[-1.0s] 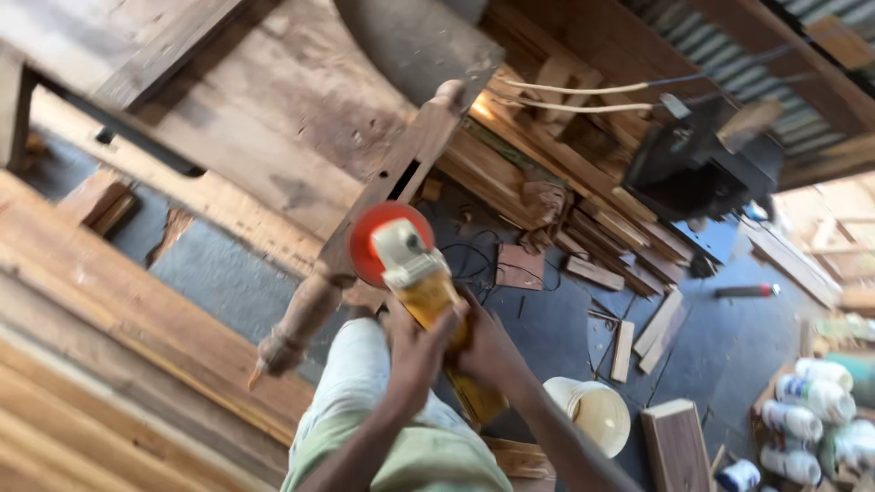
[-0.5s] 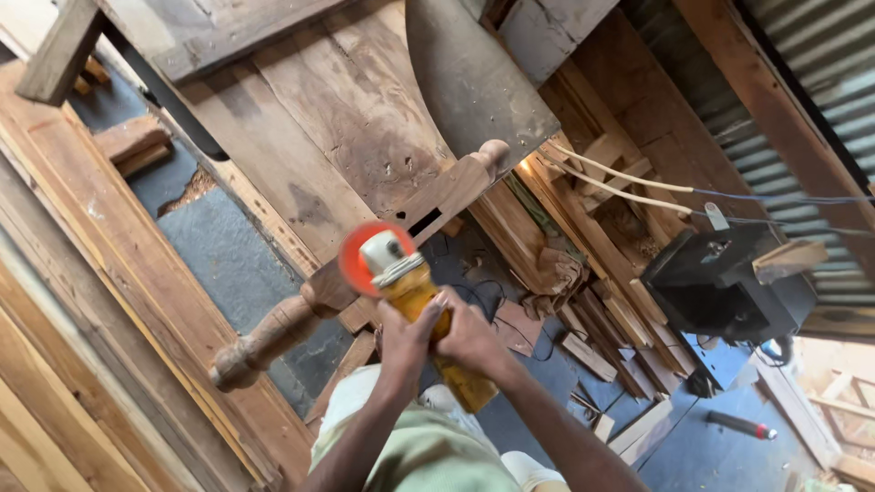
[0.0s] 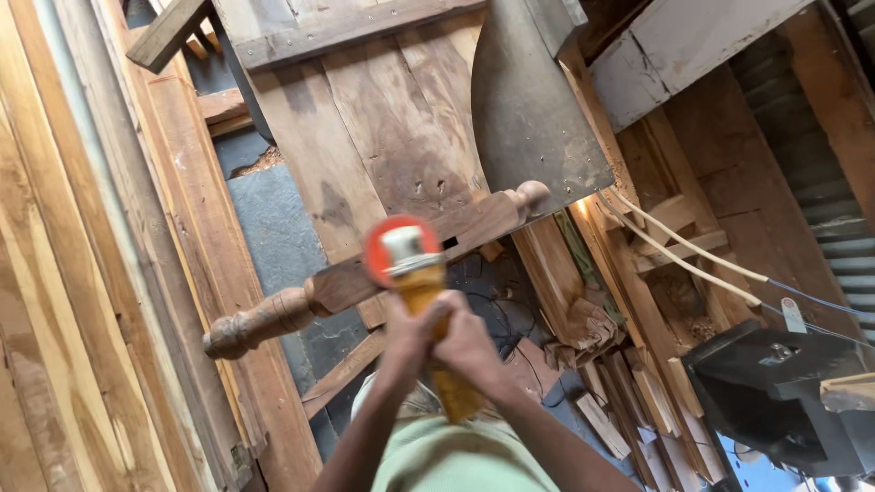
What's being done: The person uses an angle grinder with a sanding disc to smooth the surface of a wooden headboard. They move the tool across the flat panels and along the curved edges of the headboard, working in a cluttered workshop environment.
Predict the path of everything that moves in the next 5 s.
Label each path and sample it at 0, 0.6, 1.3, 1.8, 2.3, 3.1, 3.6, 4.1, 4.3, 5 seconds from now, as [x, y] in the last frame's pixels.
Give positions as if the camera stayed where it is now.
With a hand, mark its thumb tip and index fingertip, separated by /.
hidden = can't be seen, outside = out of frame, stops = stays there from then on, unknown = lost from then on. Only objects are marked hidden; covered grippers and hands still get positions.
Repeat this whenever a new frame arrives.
yellow angle grinder with red sanding disc: [422, 298] [457, 253] [348, 238] [436, 205] [302, 226] [410, 206] [399, 211] [383, 218] [349, 238] [475, 213]
left hand: [445, 298]/[425, 285] [480, 251]/[472, 240] [367, 227]/[354, 217] [455, 210]/[452, 206] [319, 218]/[309, 208] [430, 199]/[427, 197] [413, 206]/[409, 193] [400, 217]/[378, 207] [370, 231]/[343, 225] [496, 207]/[472, 202]
right hand: [424, 347]/[439, 312] [464, 291]/[474, 262] [362, 273]/[372, 233] [427, 245]/[438, 220] [316, 267]/[332, 225] [416, 243]/[423, 211] [406, 249]/[419, 212] [394, 257]/[400, 222] [364, 276]/[374, 236] [486, 247]/[491, 218]

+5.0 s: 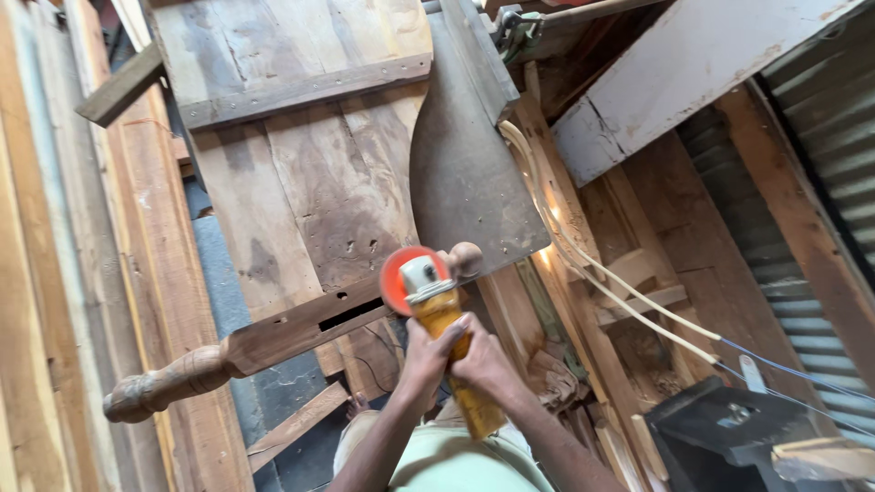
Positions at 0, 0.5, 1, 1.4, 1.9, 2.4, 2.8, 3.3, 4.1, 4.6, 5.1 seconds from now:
yellow angle grinder with red sanding disc: [442, 324] [431, 305] [396, 325] [419, 315] [412, 299] [353, 318] [357, 332] [462, 285] [441, 319] [403, 314] [408, 339]
left hand: [460, 320]/[440, 313] [456, 304]/[427, 296] [419, 315]/[404, 306] [439, 310]/[422, 301] [432, 300]/[411, 283] [369, 316]/[355, 304] [374, 324]/[358, 310] [485, 282]/[480, 276] [460, 322]/[437, 310] [417, 310]/[402, 304] [420, 340]/[415, 328]
right hand: [452, 360]/[460, 328] [445, 343]/[448, 315] [411, 363]/[415, 326] [422, 349]/[430, 321] [418, 341]/[425, 309] [363, 361]/[372, 323] [370, 370]/[377, 326] [464, 320]/[466, 300] [453, 362]/[458, 332] [412, 352]/[412, 316] [420, 381]/[426, 341]

